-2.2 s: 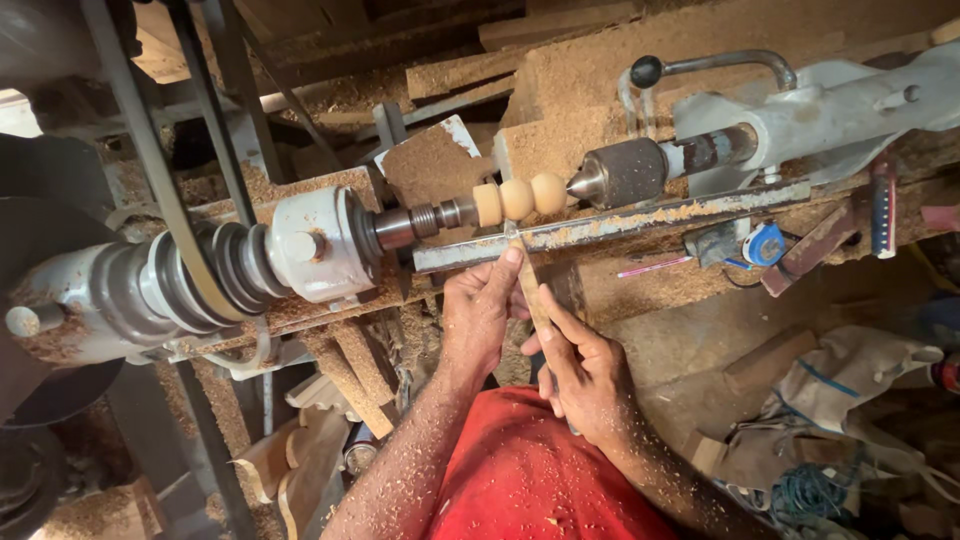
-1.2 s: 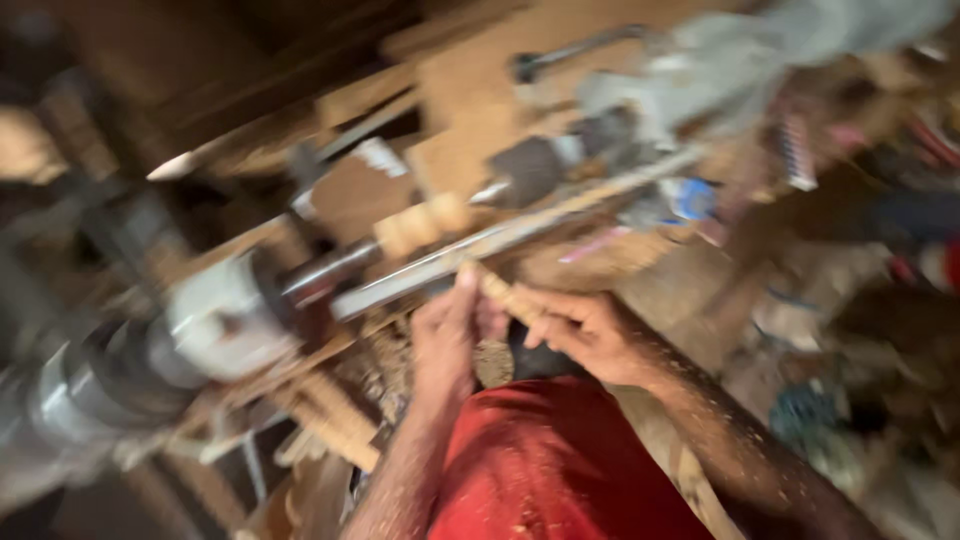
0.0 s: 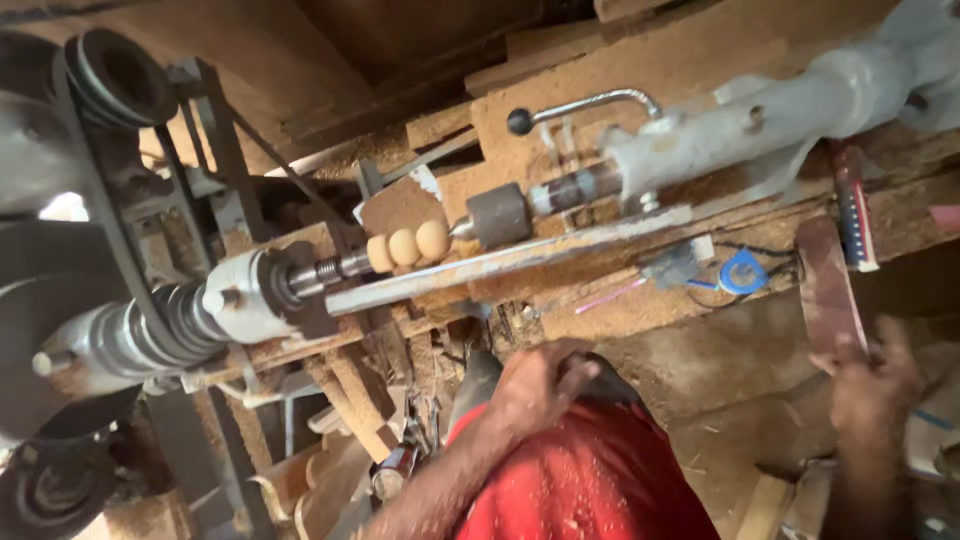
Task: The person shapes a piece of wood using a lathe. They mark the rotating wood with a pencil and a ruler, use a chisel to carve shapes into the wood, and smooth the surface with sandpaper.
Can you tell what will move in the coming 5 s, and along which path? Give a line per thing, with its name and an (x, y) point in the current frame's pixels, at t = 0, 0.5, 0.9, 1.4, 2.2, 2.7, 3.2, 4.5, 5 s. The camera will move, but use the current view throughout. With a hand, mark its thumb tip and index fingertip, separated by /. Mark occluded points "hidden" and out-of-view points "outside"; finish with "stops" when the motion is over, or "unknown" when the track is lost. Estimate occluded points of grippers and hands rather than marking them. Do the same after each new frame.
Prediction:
reddish-brown sandpaper strip: (828, 293) (803, 270) (424, 234) (416, 229) (398, 241) (368, 225) (375, 247) (425, 224) (460, 219)
left hand: (591, 366)/(588, 344) (457, 302)/(504, 278) (392, 186)/(389, 188) (409, 185)/(408, 188) (381, 239)/(406, 219) (364, 224)/(378, 218) (349, 238)/(388, 211) (413, 217)/(413, 202) (433, 195)/(443, 187)
right hand: (896, 293)/(916, 291) (805, 261)/(781, 227) (436, 284)/(446, 274) (409, 252)/(437, 257) (430, 274)/(413, 242) (406, 266)/(402, 230) (394, 281)/(393, 239) (411, 247)/(434, 245) (440, 243)/(471, 224)

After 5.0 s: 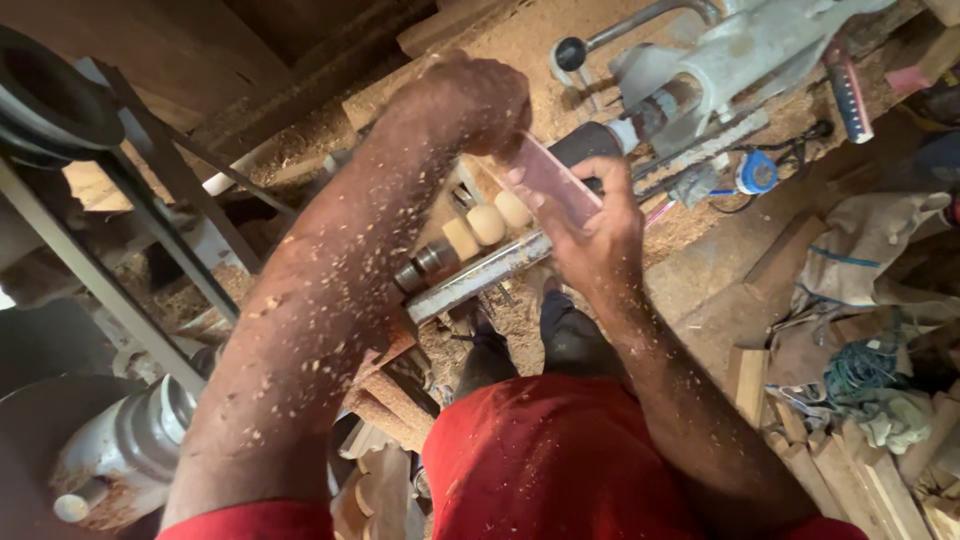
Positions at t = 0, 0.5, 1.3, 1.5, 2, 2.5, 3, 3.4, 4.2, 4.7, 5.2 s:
reddish-brown sandpaper strip: (537, 174) (504, 181) (513, 191) (495, 218) (460, 230) (466, 235) (495, 201) (487, 197) (481, 209) (462, 223) (488, 207)
left hand: (506, 154)/(508, 143) (476, 164)/(476, 170) (466, 200)/(497, 174) (455, 207)/(496, 204) (426, 244)/(471, 204) (420, 220)/(464, 205) (456, 186)/(452, 184) (459, 191)/(486, 190) (452, 192)/(459, 181) (431, 241)/(478, 207) (449, 194)/(479, 186)
right hand: (539, 205)/(576, 173) (548, 214)/(544, 185) (544, 219)/(536, 185) (526, 242)/(529, 213) (507, 260)/(490, 227) (495, 256)/(507, 247) (505, 225)/(530, 213) (513, 223)/(516, 201) (489, 227)/(507, 213) (509, 257)/(497, 222) (511, 232)/(516, 217)

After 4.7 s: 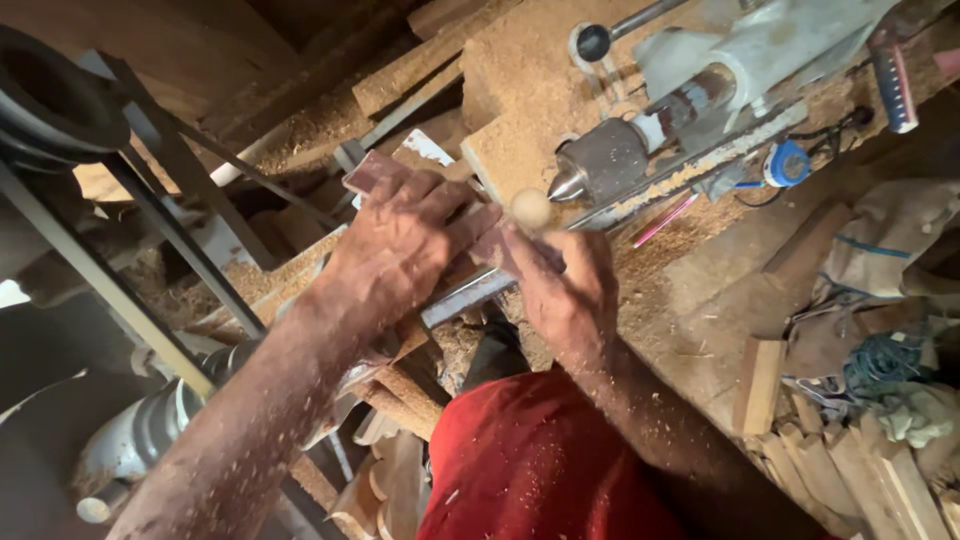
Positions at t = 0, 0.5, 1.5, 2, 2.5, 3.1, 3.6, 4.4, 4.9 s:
reddish-brown sandpaper strip: (471, 225) (499, 208) (481, 220) (545, 176) (684, 239) (786, 100) (770, 113) stops
small grey sandpaper piece: (722, 179) (722, 179) (722, 179) (722, 179) (722, 179) (722, 179) (759, 163) (562, 225) (553, 215)
left hand: (439, 244)/(488, 209) (458, 196)/(489, 187) (474, 247)/(497, 208) (498, 155)/(515, 154) (512, 237)/(535, 163) (569, 301)/(548, 252) (619, 324)/(623, 278) (537, 216)/(536, 191) (525, 205)/(510, 196)
right hand: (519, 262)/(507, 227) (522, 237)/(528, 221) (537, 262)/(523, 227) (559, 210)/(562, 192) (701, 264)/(708, 238) (804, 161)/(798, 158) (742, 195)/(758, 188) (540, 228)/(570, 228) (542, 224)/(558, 223)

